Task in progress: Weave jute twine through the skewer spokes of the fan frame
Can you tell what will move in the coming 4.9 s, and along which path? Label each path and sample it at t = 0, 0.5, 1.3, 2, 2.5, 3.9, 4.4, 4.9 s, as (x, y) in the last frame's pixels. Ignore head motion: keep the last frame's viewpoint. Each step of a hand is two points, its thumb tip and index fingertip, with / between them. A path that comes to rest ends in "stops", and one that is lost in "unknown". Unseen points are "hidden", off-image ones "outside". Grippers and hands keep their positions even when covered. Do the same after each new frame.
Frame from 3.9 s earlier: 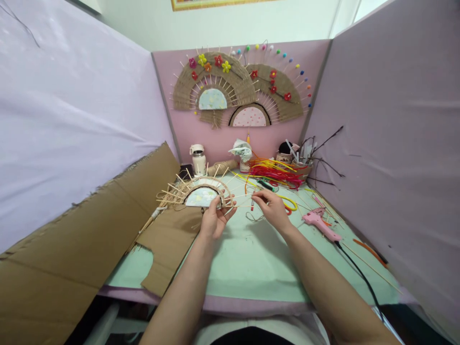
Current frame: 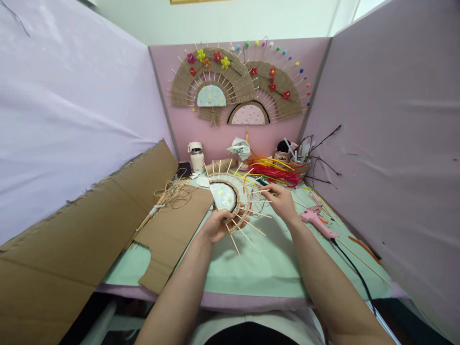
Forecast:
semicircular fan frame with skewer spokes: (228, 195) (233, 197) (229, 196) (238, 201) (237, 204) (246, 210) (254, 209) (250, 223)
left hand: (234, 218)/(242, 207) (233, 222)/(245, 208) (223, 218)/(241, 198) (227, 224)/(249, 208) (222, 215)/(248, 203) (230, 222)/(255, 216) (248, 223)/(256, 223) (236, 202)/(231, 205)
right hand: (261, 191)/(259, 192) (255, 196)/(253, 196) (271, 188)/(272, 190) (262, 190)/(264, 193) (264, 187)/(266, 191) (261, 188)/(262, 192) (261, 185)/(260, 190) unknown

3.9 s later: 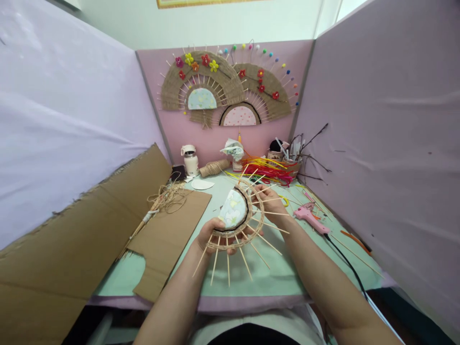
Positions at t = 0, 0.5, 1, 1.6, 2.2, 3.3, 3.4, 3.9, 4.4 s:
semicircular fan frame with skewer spokes: (239, 211) (248, 210) (244, 224) (239, 244) (229, 254) (236, 259) stops
jute twine weaving strand: (253, 193) hidden hidden (242, 200) (253, 199) (242, 205) (243, 205) (243, 204) (252, 200)
left hand: (224, 225)/(249, 217) (242, 224)/(250, 224) (230, 204)/(225, 207) (237, 210)/(238, 214) (237, 220)/(244, 214) (242, 221)/(246, 228) (242, 219)/(247, 227) (245, 221)/(248, 219) (245, 220)/(246, 219)

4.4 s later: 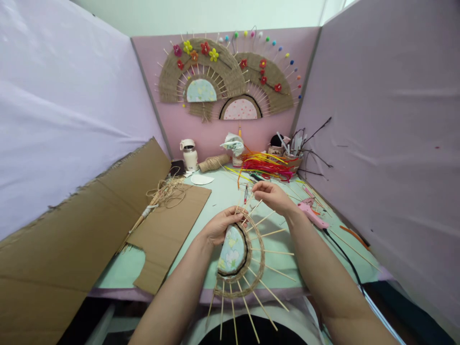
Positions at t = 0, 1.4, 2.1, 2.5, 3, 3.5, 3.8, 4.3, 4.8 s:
jute twine weaving strand: (252, 196) (239, 202) (244, 204) (244, 205) (250, 197) (249, 196) (251, 195) (246, 203) (248, 208)
left hand: (245, 215)/(245, 214) (241, 208)/(241, 212) (239, 205)/(235, 205) (236, 202)/(235, 208) (235, 204)/(234, 210) (239, 205)/(237, 210) (239, 205)/(238, 210) (233, 205)/(233, 205) (234, 204)/(234, 204)
right hand: (253, 195)/(252, 191) (239, 204)/(239, 206) (244, 207)/(244, 209) (245, 209)/(245, 210) (252, 190)/(255, 194) (252, 185)/(254, 190) (255, 185)/(257, 189) (249, 203)/(252, 205) (250, 219)/(253, 218)

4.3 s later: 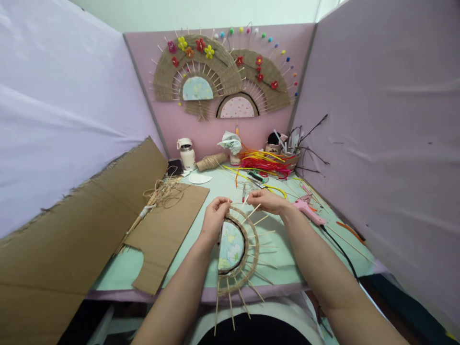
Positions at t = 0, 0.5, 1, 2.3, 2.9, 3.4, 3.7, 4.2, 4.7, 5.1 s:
semicircular fan frame with skewer spokes: (236, 246) (235, 248) (234, 247) (227, 231) (199, 225) (226, 230) (231, 235) (229, 231) (230, 232) (226, 233)
jute twine weaving strand: (244, 201) (246, 207) (245, 206) (245, 197) (250, 188) (249, 194) (245, 193) (239, 198) (242, 199) (255, 195)
left hand: (231, 204)/(232, 203) (232, 202)/(233, 202) (238, 206)/(237, 207) (214, 192)/(213, 193) (178, 189)/(181, 189) (210, 192)/(211, 192) (219, 195)/(220, 196) (213, 193)/(212, 194) stops
right hand: (247, 201)/(250, 203) (248, 217)/(251, 216) (248, 219)/(251, 218) (250, 198)/(247, 201) (255, 185)/(257, 188) (253, 196)/(248, 190) (251, 196)/(241, 188) (240, 201)/(234, 202) (244, 204)/(240, 203) (256, 189)/(256, 191)

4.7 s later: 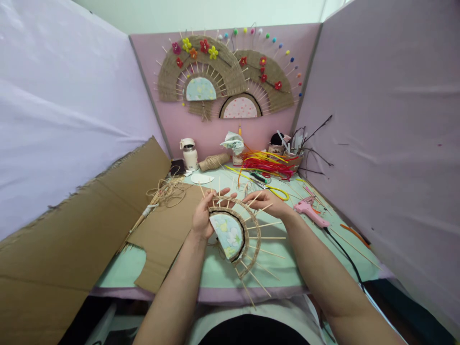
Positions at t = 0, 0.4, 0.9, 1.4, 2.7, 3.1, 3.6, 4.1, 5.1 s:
semicircular fan frame with skewer spokes: (232, 233) (228, 234) (225, 228) (223, 221) (218, 213) (219, 213) (219, 213) (220, 211) (226, 194)
jute twine weaving strand: (244, 199) (258, 196) (254, 193) (246, 199) (251, 196) (242, 205) (242, 202) hidden hidden
left hand: (214, 193)/(216, 196) (213, 193)/(214, 195) (207, 191)/(209, 192) (201, 191)/(203, 192) (194, 192)/(196, 190) (195, 192)/(197, 192) (196, 194)/(202, 189) (202, 194)/(210, 192) (232, 201)/(239, 201)
right hand: (247, 204)/(242, 204) (259, 190)/(259, 192) (260, 190)/(259, 193) (253, 205)/(246, 202) (255, 193)/(256, 196) (246, 211)/(239, 207) (243, 210)/(232, 201) (240, 210)/(228, 202) (241, 199)/(236, 189)

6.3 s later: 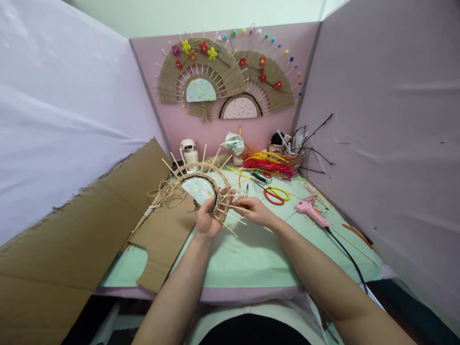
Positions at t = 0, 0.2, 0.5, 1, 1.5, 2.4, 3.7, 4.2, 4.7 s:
semicircular fan frame with skewer spokes: (201, 187) (196, 186) (198, 186) (194, 187) (198, 187) (182, 188) (184, 188) (200, 188) (201, 189)
jute twine weaving strand: (236, 200) (242, 200) (245, 197) (237, 199) (233, 207) (233, 200) (231, 202) (235, 202) (236, 202)
left hand: (215, 196)/(220, 188) (210, 195)/(216, 187) (213, 195)/(219, 187) (208, 193)/(213, 185) (211, 193)/(217, 185) (198, 190)/(206, 187) (198, 190)/(211, 190) (211, 190)/(226, 193) (214, 191)/(221, 185)
right hand: (235, 208)/(230, 209) (242, 198)/(239, 200) (251, 186)/(252, 191) (239, 204)/(240, 208) (233, 215)/(234, 218) (240, 205)/(238, 210) (234, 201)/(235, 207) (237, 200)/(237, 204) (238, 199)/(237, 204)

